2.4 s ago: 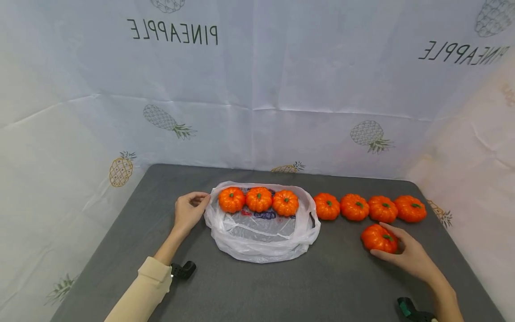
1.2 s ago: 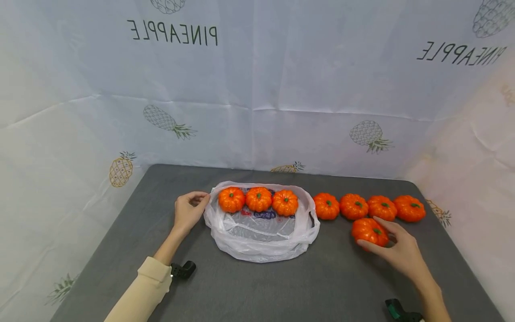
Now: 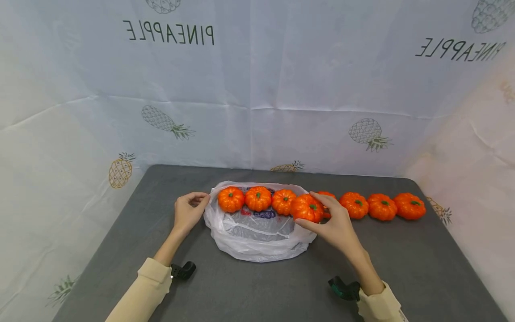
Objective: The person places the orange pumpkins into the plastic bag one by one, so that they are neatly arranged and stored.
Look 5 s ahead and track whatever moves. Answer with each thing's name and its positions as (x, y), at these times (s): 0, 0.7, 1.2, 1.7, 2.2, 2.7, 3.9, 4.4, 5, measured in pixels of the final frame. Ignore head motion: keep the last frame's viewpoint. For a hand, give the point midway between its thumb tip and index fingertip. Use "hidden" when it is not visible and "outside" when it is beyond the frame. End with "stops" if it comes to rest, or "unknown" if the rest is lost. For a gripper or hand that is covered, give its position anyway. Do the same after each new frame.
small orange pumpkin: (307, 209) (278, 211) (253, 215) (236, 220) (228, 225) stops
right hand: (305, 208) (274, 209) (246, 215) (229, 220) (221, 225) (226, 224) (231, 218) (251, 207) (291, 195)

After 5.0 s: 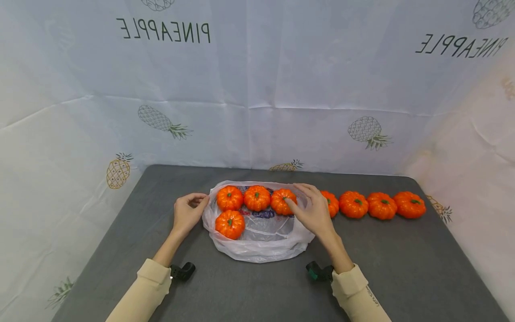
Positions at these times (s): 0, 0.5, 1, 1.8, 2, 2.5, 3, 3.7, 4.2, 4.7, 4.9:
small orange pumpkin: (331, 204) (331, 204) (331, 204) (323, 203) (323, 203) (323, 203) (324, 196) (319, 195) (299, 200) (274, 211) (268, 216)
right hand: (290, 195) (314, 192) (322, 195) (321, 203) (320, 203) (321, 202) (323, 193) (317, 193) (296, 198) (268, 212) (262, 217)

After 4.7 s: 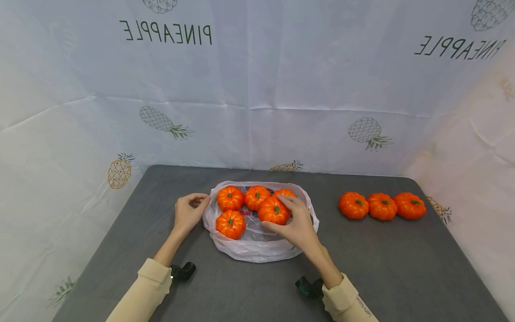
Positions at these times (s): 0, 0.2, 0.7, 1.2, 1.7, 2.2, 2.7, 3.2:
small orange pumpkin: (274, 211) (268, 216) (261, 221) stops
right hand: (268, 212) (262, 217) (256, 222) stops

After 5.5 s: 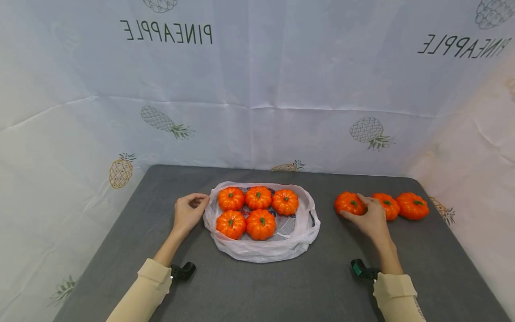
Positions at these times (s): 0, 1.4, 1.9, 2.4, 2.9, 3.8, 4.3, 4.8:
small orange pumpkin: (350, 205) (302, 211) (292, 221) (290, 224) stops
right hand: (353, 205) (301, 213) (291, 223) (290, 226) (289, 228) (288, 227) (291, 224) (319, 206)

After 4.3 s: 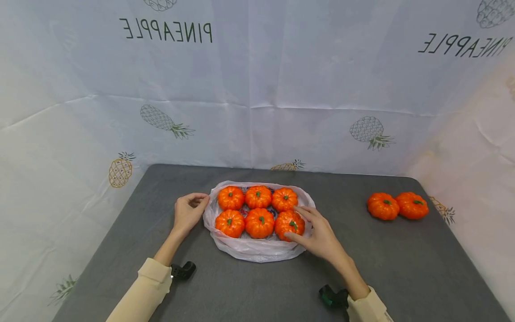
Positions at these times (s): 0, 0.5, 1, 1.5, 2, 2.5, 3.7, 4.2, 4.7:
small orange pumpkin: (383, 207) (383, 207) (383, 207) (383, 207) (382, 206) (376, 208) (358, 201) (337, 198) (310, 196)
right hand: (291, 223) (318, 205) (354, 197) (381, 198) (385, 204) (382, 208) (361, 201) (339, 198) (310, 196)

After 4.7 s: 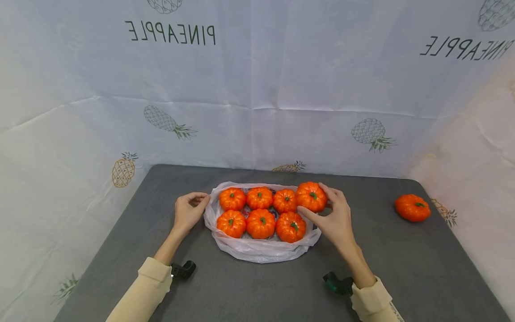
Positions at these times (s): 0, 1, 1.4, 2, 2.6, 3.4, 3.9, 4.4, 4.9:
small orange pumpkin: (311, 197) (259, 198) (248, 202) stops
right hand: (311, 197) (254, 197) (243, 201) (241, 201) (243, 199) (278, 189) (332, 183) (394, 184) (431, 199)

